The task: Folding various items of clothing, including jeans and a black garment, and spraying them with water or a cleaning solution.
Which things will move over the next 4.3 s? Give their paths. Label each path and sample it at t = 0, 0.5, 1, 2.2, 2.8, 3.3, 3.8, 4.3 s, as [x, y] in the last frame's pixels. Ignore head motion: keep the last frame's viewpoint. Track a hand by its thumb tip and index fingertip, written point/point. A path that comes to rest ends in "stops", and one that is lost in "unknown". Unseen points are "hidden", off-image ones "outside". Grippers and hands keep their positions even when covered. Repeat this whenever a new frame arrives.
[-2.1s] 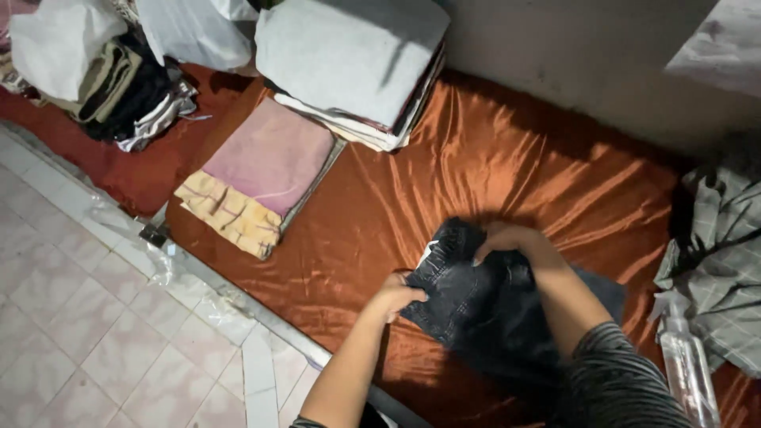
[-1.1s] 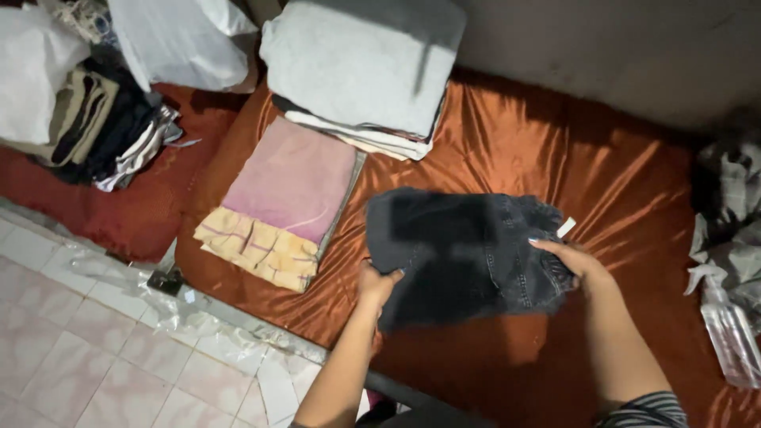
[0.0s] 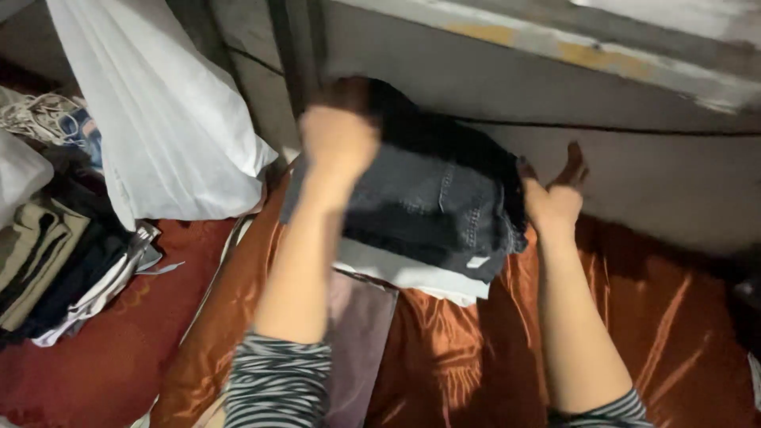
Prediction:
left hand: [366, 124]/[351, 118] [417, 176]/[388, 138] [535, 390]/[525, 331] outside outside outside outside outside
right hand: [520, 167]/[551, 158] [421, 217]/[446, 177] [560, 395]/[598, 366] outside outside outside outside outside

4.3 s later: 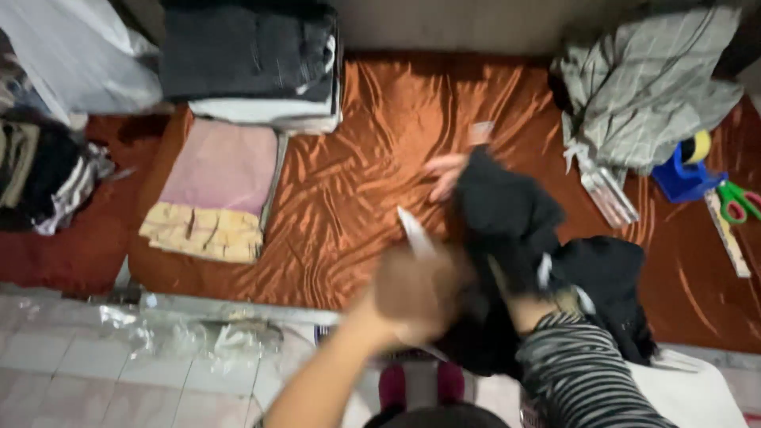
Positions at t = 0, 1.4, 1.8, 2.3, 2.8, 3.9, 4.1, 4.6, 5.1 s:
black shorts with white pocket lining: [523, 267] [465, 193] [453, 180] [450, 194] [483, 214] [437, 193] [441, 205] [464, 223] [459, 215]
left hand: [454, 295]/[453, 281] [391, 197]/[389, 192] [398, 225]/[390, 213] [396, 256]/[402, 219] [430, 337]/[447, 296] [518, 234]/[530, 192] [517, 263]/[530, 241] [464, 239]/[457, 213] [407, 275]/[389, 225]
right hand: [488, 228]/[470, 222] [425, 228]/[416, 210] [405, 199]/[405, 176] [420, 156]/[419, 154] [407, 185]/[393, 182] [573, 223]/[556, 213] [580, 255]/[557, 245] [599, 250]/[592, 244] [600, 231]/[599, 257]

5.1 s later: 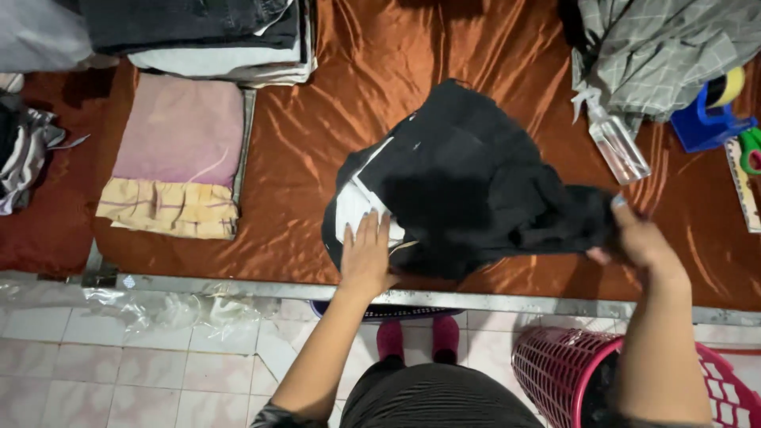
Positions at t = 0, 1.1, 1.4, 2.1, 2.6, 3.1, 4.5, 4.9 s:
black shorts with white pocket lining: [458, 190] [454, 233] [457, 237] [437, 216] [435, 221] [444, 225] [578, 247] [500, 37]
left hand: [401, 265]/[379, 212] [474, 287]/[479, 244] [408, 247]/[374, 219] [467, 262]/[463, 220] [426, 232]/[430, 206] [428, 230]/[414, 199] [408, 212]/[422, 199] [192, 80]/[197, 73]
right hand: [616, 208]/[613, 235] [504, 229]/[505, 237] [501, 293]/[521, 284] [523, 216]/[506, 205] [490, 252]/[492, 234] [501, 264]/[501, 266] [691, 257]/[711, 235] [759, 150]/outside

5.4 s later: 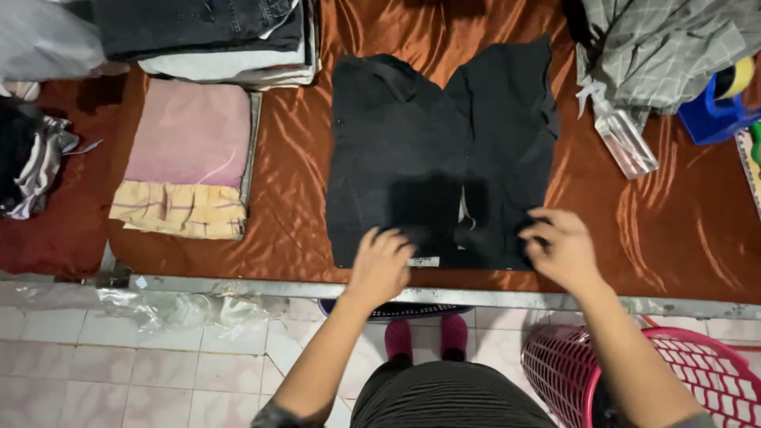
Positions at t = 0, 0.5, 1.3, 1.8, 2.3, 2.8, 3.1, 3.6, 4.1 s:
left hand: [405, 268]/[409, 247] [396, 211]/[395, 213] [454, 169]/[461, 151] [456, 228]/[457, 195] [430, 227]/[430, 221] [424, 234]/[423, 220] [384, 263]/[388, 229] [364, 239]/[367, 210] [452, 241]/[448, 224]
right hand: [532, 244]/[524, 240] [455, 200]/[463, 189] [460, 204]/[460, 202] [473, 258]/[472, 235] [458, 255]/[457, 232] [475, 241]/[465, 221] [530, 259]/[540, 225] [542, 245]/[544, 234] [538, 234]/[547, 232]

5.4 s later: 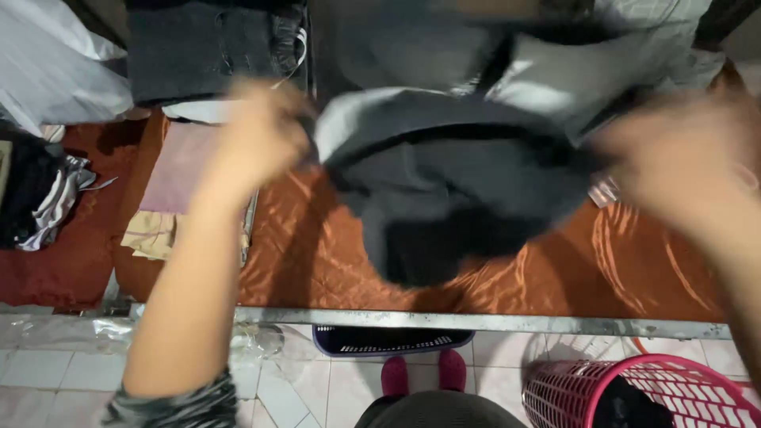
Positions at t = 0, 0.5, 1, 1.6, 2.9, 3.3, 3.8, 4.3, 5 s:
black shorts with white pocket lining: [458, 166] [474, 146] [497, 105] [450, 195] [458, 223] [453, 212] [450, 216] [459, 198] [460, 201]
left hand: [278, 121]/[288, 104] [209, 71]/[235, 58] [297, 141]/[294, 145] [366, 240]/[354, 241] [412, 164]/[405, 169] [423, 178]/[421, 169] [413, 157]/[415, 155] [407, 127]/[400, 118] [403, 164]/[403, 159]

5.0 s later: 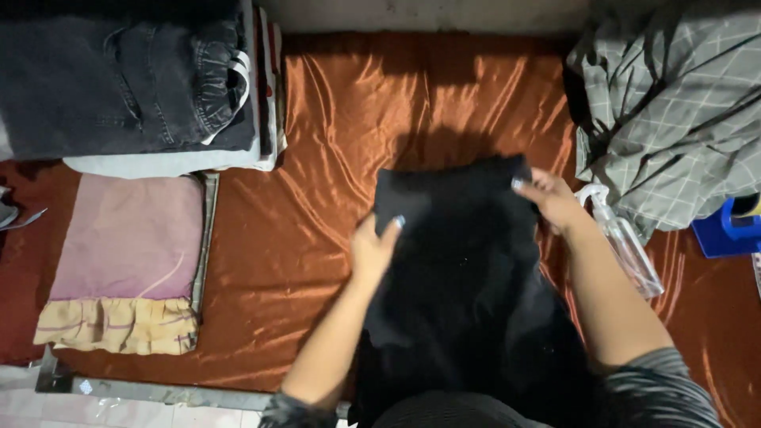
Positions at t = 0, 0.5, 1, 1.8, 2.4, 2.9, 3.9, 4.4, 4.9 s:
black shorts with white pocket lining: [464, 279] [452, 284] [465, 226] [461, 244] [451, 257] [465, 234] [471, 243] [465, 249] [447, 213]
left hand: [393, 231]/[394, 223] [379, 216]/[374, 209] [380, 165]/[370, 145] [355, 295]/[345, 284] [345, 321]/[340, 306] [358, 301]/[368, 298] [361, 289]/[382, 261] [377, 309]/[390, 288] [371, 217]/[363, 207]
right hand: [511, 198]/[507, 189] [497, 192]/[507, 186] [546, 156]/[559, 139] [412, 321]/[416, 307] [361, 326]/[349, 318] [356, 336]/[352, 334] [589, 305]/[581, 280] [562, 319]/[538, 290] [532, 203]/[530, 206]

